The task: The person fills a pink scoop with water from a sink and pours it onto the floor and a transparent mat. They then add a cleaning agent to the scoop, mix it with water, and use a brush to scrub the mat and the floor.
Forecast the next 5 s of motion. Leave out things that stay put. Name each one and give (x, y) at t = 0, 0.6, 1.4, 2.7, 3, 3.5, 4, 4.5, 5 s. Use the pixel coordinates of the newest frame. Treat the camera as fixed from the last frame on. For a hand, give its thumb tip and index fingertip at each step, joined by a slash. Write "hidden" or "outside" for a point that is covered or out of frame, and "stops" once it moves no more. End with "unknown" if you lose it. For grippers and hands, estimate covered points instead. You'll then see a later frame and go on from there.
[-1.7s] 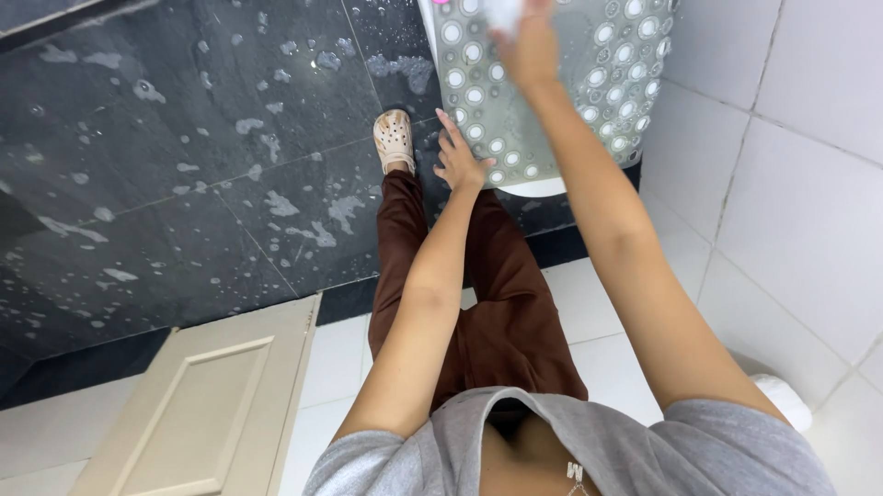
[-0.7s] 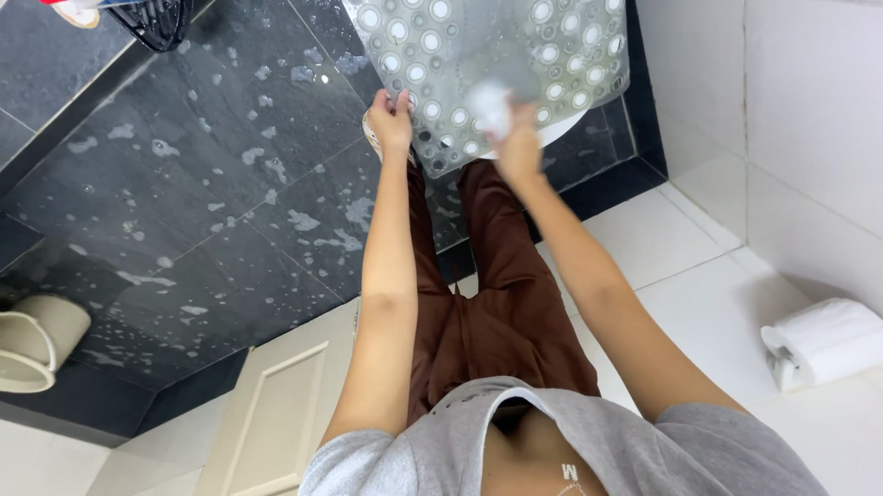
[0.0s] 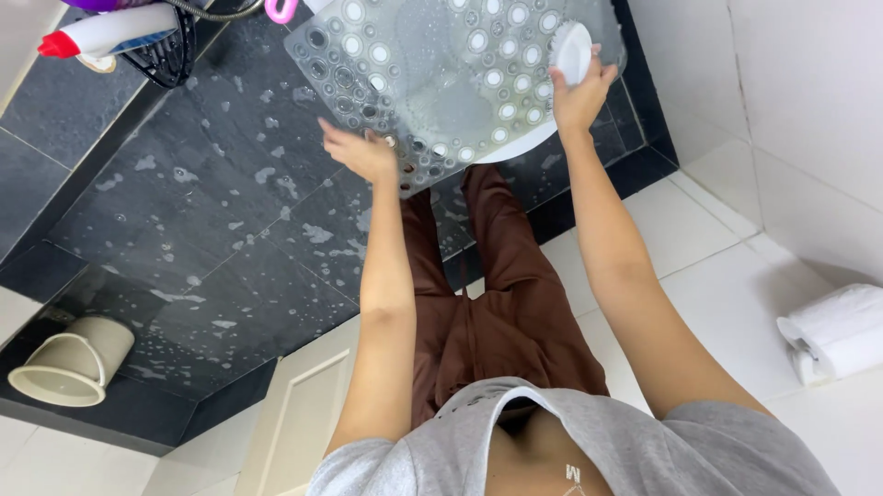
white scrub brush: (571, 54) (545, 14) outside (563, 69) (551, 76) (457, 118) (615, 45) (588, 32) outside
transparent suction-cup bath mat: (448, 76) (454, 57) (454, 57) (449, 71) (440, 81) (463, 71) (460, 29) stops
left hand: (369, 133)/(317, 121) (467, 151)/(429, 61) (467, 150)/(432, 61) (386, 103)/(319, 109) (352, 129)/(353, 137) (413, 131)/(371, 83) (447, 123)/(407, 52) (456, 133)/(397, 55) (459, 132)/(402, 54)
right hand: (548, 73)/(593, 45) (523, 36)/(557, 15) outside (538, 84)/(585, 65) (528, 90)/(571, 72) (444, 132)/(479, 107) (580, 67)/(621, 50) (557, 52)/(603, 29) outside

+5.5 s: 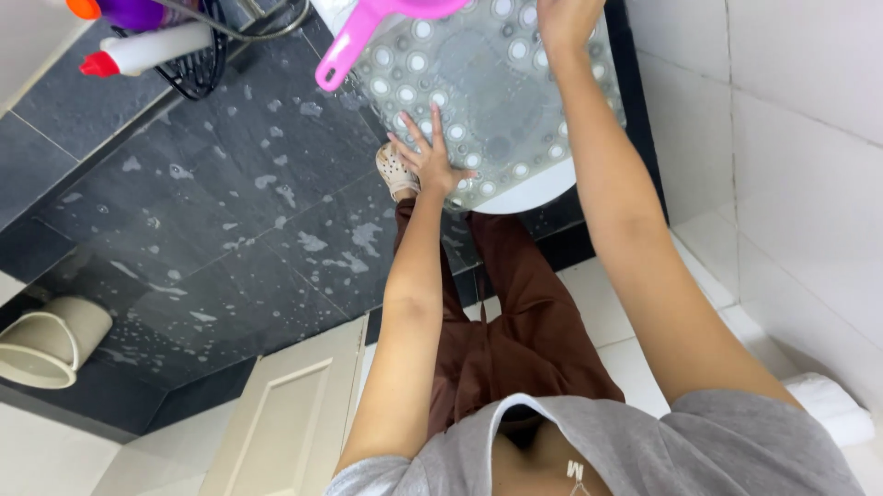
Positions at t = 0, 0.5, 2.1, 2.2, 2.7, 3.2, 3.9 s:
white scrub brush: (577, 41) (575, 45) (486, 158) (473, 160) (354, 129) (358, 193) (365, 302)
pink plastic scoop: (373, 17) (373, 17) (373, 17) (373, 17) (373, 17) outside outside
left hand: (475, 180)/(432, 107) (473, 186)/(431, 113) (466, 160)/(453, 141) (467, 165)/(455, 148) (389, 164)/(340, 126) unknown

